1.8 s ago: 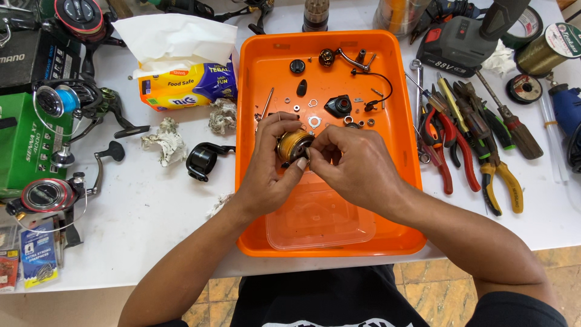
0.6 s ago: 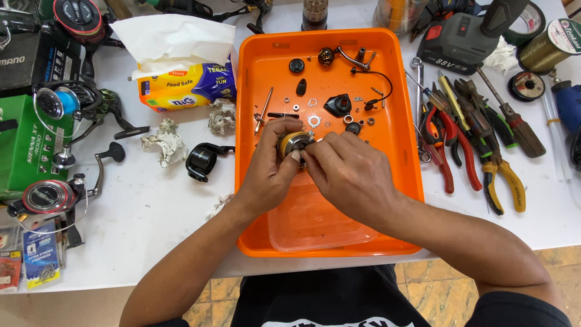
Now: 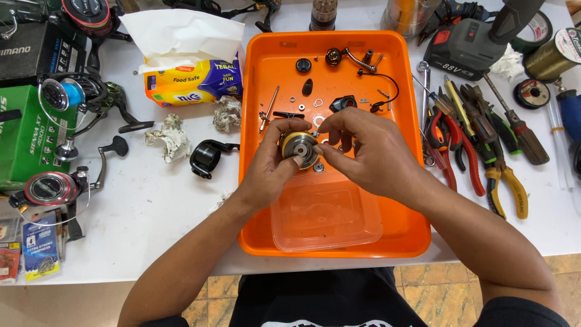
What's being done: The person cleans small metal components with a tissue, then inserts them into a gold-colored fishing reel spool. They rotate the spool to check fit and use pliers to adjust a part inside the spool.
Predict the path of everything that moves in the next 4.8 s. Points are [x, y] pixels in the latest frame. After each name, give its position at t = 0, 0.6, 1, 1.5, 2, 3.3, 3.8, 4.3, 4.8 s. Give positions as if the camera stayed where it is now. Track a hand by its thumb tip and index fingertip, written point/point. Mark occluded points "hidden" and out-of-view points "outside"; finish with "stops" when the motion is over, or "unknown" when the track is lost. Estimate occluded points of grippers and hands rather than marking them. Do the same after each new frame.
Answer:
gold fishing reel spool: [299, 150] [295, 151] [300, 163] [304, 152] [309, 144] [298, 141] [297, 140] [297, 137] [303, 144]
left hand: [299, 159]/[305, 127] [293, 159]/[305, 126] [294, 167]/[305, 130] [305, 166]/[311, 126] [297, 152]/[301, 113] [300, 156]/[300, 114] [294, 149]/[297, 113] [300, 152]/[294, 113] [312, 165]/[289, 122]
right hand: [323, 144]/[321, 128] [309, 159]/[304, 143] [304, 187]/[294, 137] [299, 174]/[315, 134] [303, 159]/[306, 137] [306, 153]/[299, 140] [306, 150]/[299, 137] [308, 145]/[294, 134] [302, 158]/[302, 118]

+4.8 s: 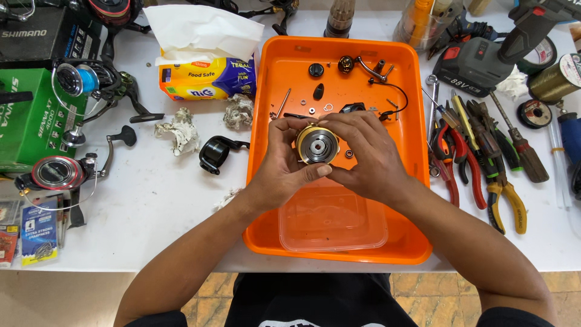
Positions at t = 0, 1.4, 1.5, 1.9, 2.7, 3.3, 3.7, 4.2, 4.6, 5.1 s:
gold fishing reel spool: [317, 146] [317, 174] [316, 172] [313, 167] [293, 138] [290, 134] [290, 135] [295, 139] [299, 142] [304, 148]
left hand: [324, 167]/[303, 125] [314, 180]/[327, 128] [310, 177]/[325, 126] [308, 178]/[324, 121] [296, 152]/[292, 112] [293, 144]/[285, 110] [295, 144]/[287, 111] [300, 147]/[296, 115] [304, 153]/[303, 121] [307, 154]/[309, 123]
right hand: [314, 160]/[319, 121] [327, 178]/[303, 153] [325, 177]/[304, 150] [321, 173]/[304, 144] [316, 168]/[303, 144] [311, 190]/[298, 139] [314, 191]/[297, 140] [321, 176]/[301, 143] [324, 186]/[307, 149] [334, 157]/[328, 128]

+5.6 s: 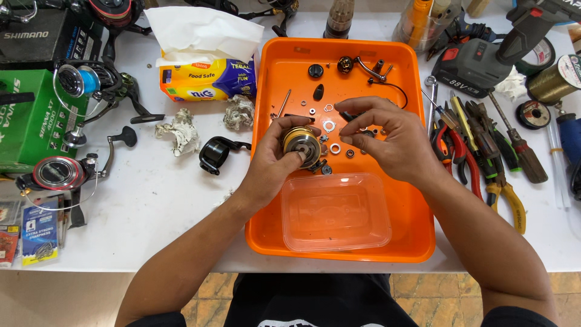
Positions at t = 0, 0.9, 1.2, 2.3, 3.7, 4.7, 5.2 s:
gold fishing reel spool: [301, 147] [310, 157] [319, 159] [343, 166] [342, 167] [341, 169] [340, 158]
left hand: [306, 160]/[310, 122] [310, 168]/[316, 127] [321, 169]/[311, 115] [317, 187]/[320, 120] [316, 186]/[323, 126] [325, 187]/[323, 125] [287, 143]/[275, 150]
right hand: [343, 137]/[343, 131] [344, 148]/[340, 136] [318, 195]/[314, 124] [349, 192]/[329, 116] [346, 188]/[328, 118] [346, 191]/[326, 121] [332, 183]/[332, 109]

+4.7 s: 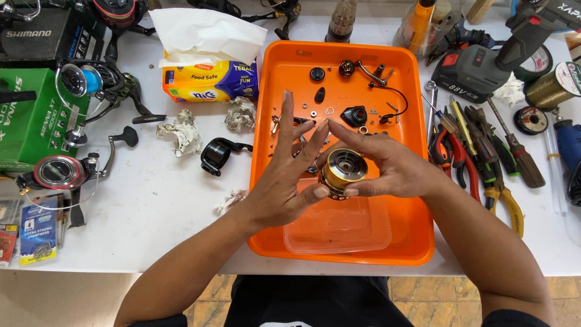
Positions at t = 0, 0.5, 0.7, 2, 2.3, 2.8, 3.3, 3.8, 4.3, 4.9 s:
gold fishing reel spool: [343, 171] [342, 160] [342, 155] [341, 151] [326, 167] [322, 173] [322, 173] [323, 167] stops
left hand: [327, 189]/[326, 127] [290, 145]/[277, 152] [312, 151]/[303, 151] [287, 140]/[273, 101] [328, 184]/[327, 128] [328, 190]/[332, 143] [326, 185]/[334, 141] [317, 177]/[327, 131] [315, 175]/[328, 133] [325, 168]/[320, 128]
right hand: [347, 193]/[329, 123] [334, 185]/[335, 111] [329, 176]/[347, 107] [327, 174]/[347, 109] [314, 184]/[317, 133] [313, 190]/[312, 150] [311, 191]/[311, 149] [313, 178]/[316, 144] [310, 179]/[311, 142] [313, 179]/[324, 124]

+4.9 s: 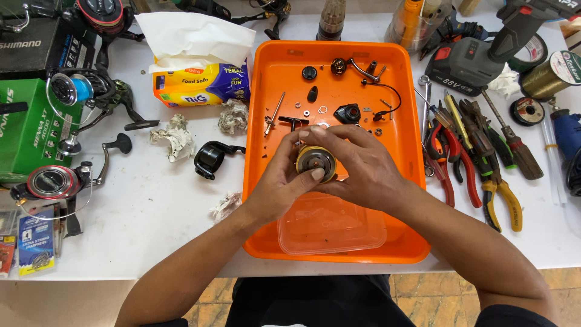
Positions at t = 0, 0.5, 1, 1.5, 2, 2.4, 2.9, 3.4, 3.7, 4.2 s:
gold fishing reel spool: [315, 164] [292, 146] [293, 141] [291, 141] [290, 145] [289, 145] [290, 145] [289, 146] [294, 149] [293, 150]
small red-handled needle-nose pliers: [441, 130] [441, 130] [441, 130] [441, 130] [441, 130] [441, 130] [441, 130] [449, 130] [497, 111] [399, 133]
left hand: [317, 169]/[311, 129] [294, 147]/[300, 126] [298, 143]/[303, 121] [295, 144]/[301, 120] [293, 152]/[302, 124] [291, 153]/[302, 125] [291, 154]/[302, 126] [290, 156]/[302, 126] [298, 156]/[306, 124] [300, 158]/[301, 125]
right hand: [305, 180]/[313, 125] [431, 72]/[433, 86] [477, 109]/[476, 111] [469, 103]/[469, 103] [456, 114]/[455, 112] [472, 95]/[471, 95] [452, 133]/[460, 131] [447, 134]/[468, 132] [502, 110]/[498, 116] [404, 157]/[406, 130]

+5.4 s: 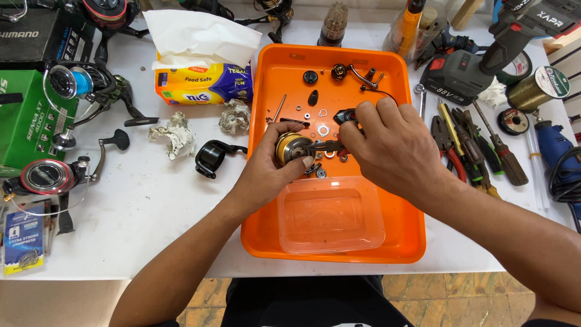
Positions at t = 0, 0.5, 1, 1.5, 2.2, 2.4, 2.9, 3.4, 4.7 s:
small red-handled needle-nose pliers: [338, 146] [332, 146] [331, 152] [334, 154] [341, 154] [340, 157] [335, 158] [333, 159] [327, 155]
left hand: [311, 160]/[303, 133] [311, 158]/[304, 137] [312, 159]/[303, 135] [313, 160]/[302, 133] [314, 167]/[303, 127] [308, 167]/[299, 125] [302, 163]/[299, 125] [287, 160]/[301, 126] [291, 155]/[297, 128]
right hand: [363, 118]/[366, 140] [361, 117]/[364, 142] [348, 129]/[362, 147] [369, 142]/[363, 152] [383, 143]/[370, 154] [379, 148]/[369, 155] [369, 141]/[365, 156] [372, 146]/[365, 158] [329, 138]/[356, 157]

